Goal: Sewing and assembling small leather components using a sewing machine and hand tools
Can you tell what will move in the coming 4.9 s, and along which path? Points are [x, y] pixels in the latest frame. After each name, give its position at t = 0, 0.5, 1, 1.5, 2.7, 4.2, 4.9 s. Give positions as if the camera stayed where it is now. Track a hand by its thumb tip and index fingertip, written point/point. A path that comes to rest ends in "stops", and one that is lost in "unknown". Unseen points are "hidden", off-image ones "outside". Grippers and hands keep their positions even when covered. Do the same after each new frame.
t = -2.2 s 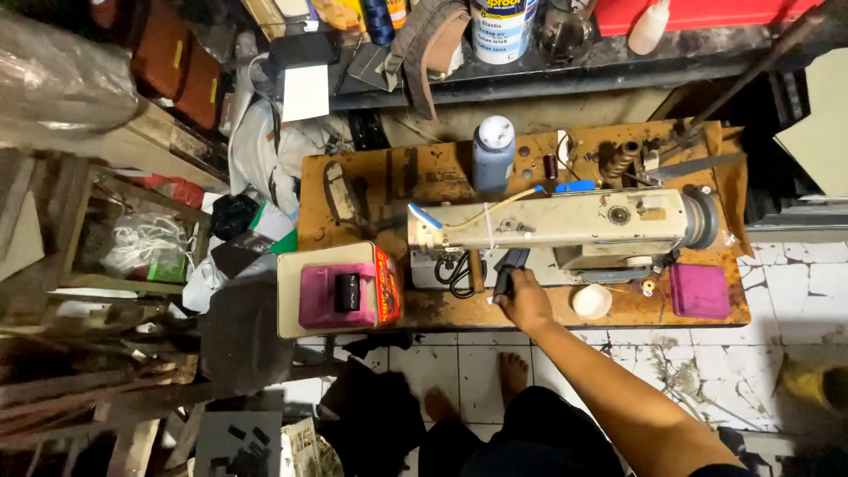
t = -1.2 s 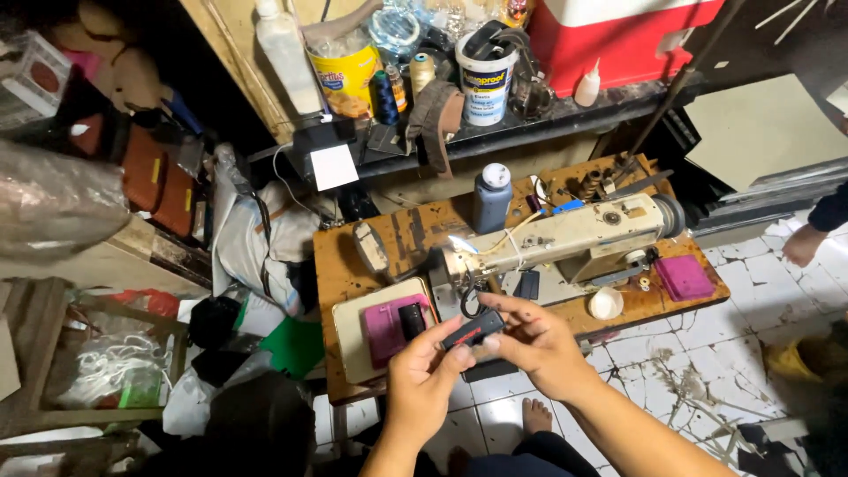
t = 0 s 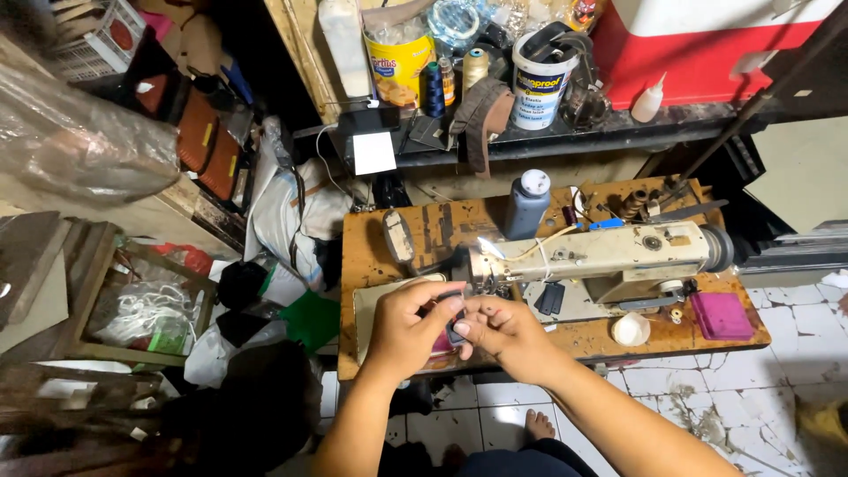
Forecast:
black leather tag with red lettering: [456, 330] [443, 306] [454, 293] [437, 293] hidden [418, 311] [437, 312]
left hand: [462, 300]/[462, 287] [419, 269]/[437, 265] [434, 305]/[430, 298] [441, 288]/[444, 272] [432, 306]/[435, 300] [402, 315]/[404, 308] [421, 318]/[420, 312]
right hand: [455, 325]/[446, 318] [447, 325]/[438, 305] [445, 316]/[448, 297] [435, 309]/[429, 302] [435, 316]/[434, 310] [435, 319]/[436, 313] [457, 319]/[459, 312]

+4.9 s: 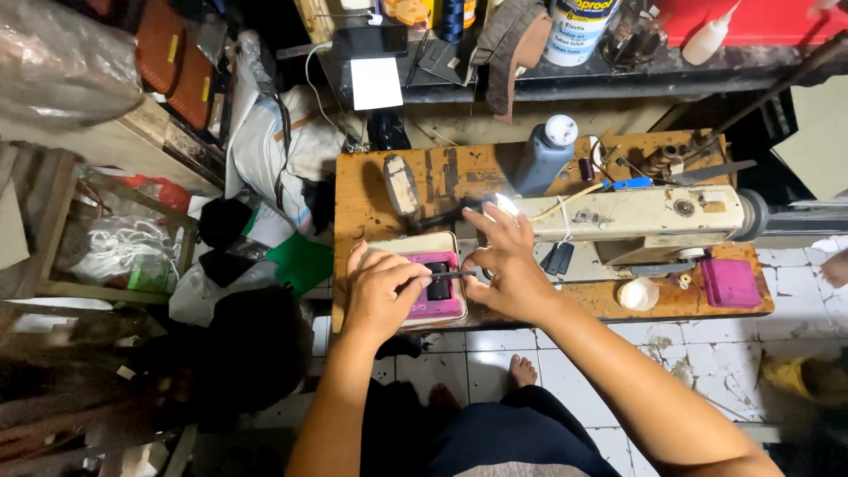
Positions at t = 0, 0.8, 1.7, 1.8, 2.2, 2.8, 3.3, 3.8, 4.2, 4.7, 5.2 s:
black leather tag with red lettering: [447, 274] [452, 271] [445, 269] [444, 269] [442, 265] [436, 267] [428, 270] [421, 276] [441, 275] [450, 273] [448, 275]
left hand: [429, 279]/[428, 273] [430, 279]/[428, 276] [442, 285]/[432, 260] [449, 285]/[440, 260] [444, 276]/[442, 265] [437, 275]/[432, 265] [422, 278]/[416, 269] [407, 284]/[402, 277] [424, 284]/[418, 278] [434, 285]/[430, 278] [440, 286]/[434, 279]
right hand: [468, 282]/[472, 275] [463, 285]/[461, 259] [443, 281]/[442, 269] [440, 284]/[442, 266] [443, 282]/[448, 270] [443, 283]/[443, 270] [440, 286]/[442, 274] [438, 286]/[439, 277] [456, 288]/[457, 277] [467, 283]/[468, 273] [456, 283]/[456, 271]

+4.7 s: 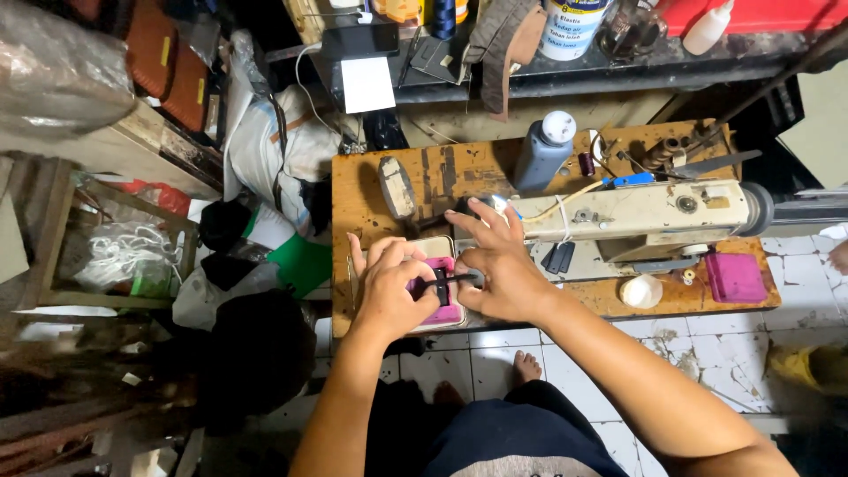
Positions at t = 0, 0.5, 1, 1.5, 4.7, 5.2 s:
black leather tag with red lettering: [448, 280] [446, 281] [453, 278] [483, 279] hidden hidden
left hand: [433, 292]/[428, 285] [438, 292]/[432, 286] [448, 289]/[443, 283] [478, 274]/[475, 263] unknown
right hand: [465, 290]/[466, 280] [454, 290]/[454, 278] [465, 285]/[467, 272] [494, 305]/[497, 289] unknown

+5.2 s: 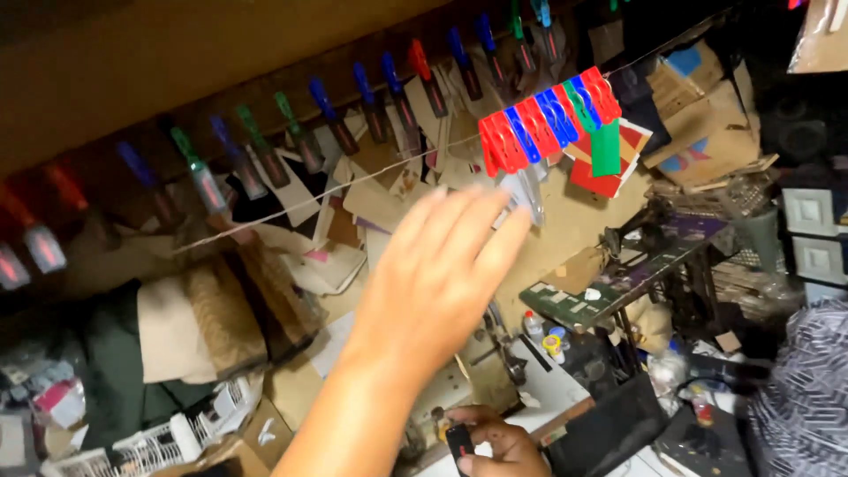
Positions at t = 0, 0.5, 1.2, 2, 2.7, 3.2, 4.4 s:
black leather tag with red lettering: [460, 445] [457, 369] [151, 405] [31, 406] [3, 403] outside outside
red plastic clothespin: [492, 146] [452, 170] outside outside outside outside outside
left hand: [480, 246]/[514, 218] [427, 151]/[441, 139] outside outside outside outside outside
right hand: [464, 456]/[462, 449] [462, 386]/[459, 379] [162, 421]/[188, 417] [41, 430]/[56, 421] [28, 422]/[45, 412] [23, 427]/[36, 420] outside/[43, 440]

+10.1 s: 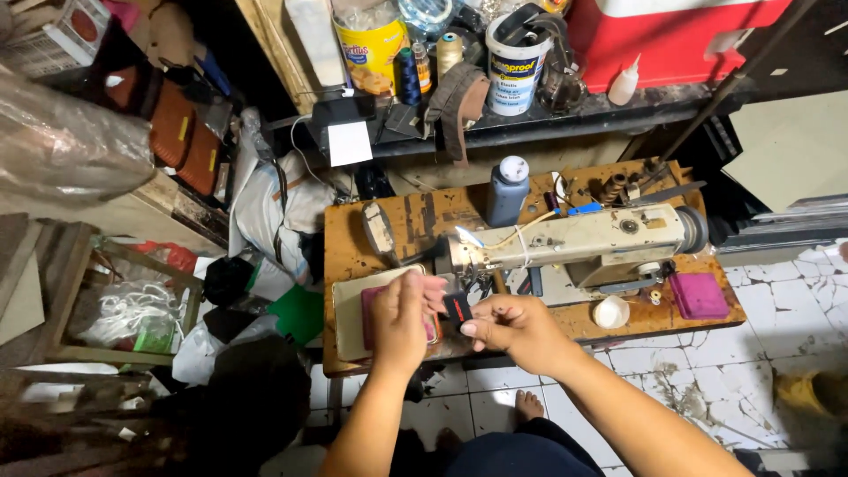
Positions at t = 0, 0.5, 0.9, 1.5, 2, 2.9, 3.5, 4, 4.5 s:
black leather tag with red lettering: [457, 311] [428, 292] [421, 298] [414, 306] [407, 311] [400, 311] [419, 310] [415, 309] [412, 307]
left hand: [412, 274]/[442, 288] [418, 286]/[415, 257] [408, 295]/[413, 288] [403, 302]/[404, 300] [402, 303]/[404, 300] [384, 318]/[386, 313] [398, 317]/[400, 313] stops
right hand: [464, 326]/[465, 324] [438, 305]/[435, 301] [412, 308]/[416, 299] [409, 315]/[409, 308] [419, 314]/[415, 309] [416, 318]/[417, 313] [433, 314]/[437, 308] [425, 313]/[426, 304] [413, 318]/[413, 308]

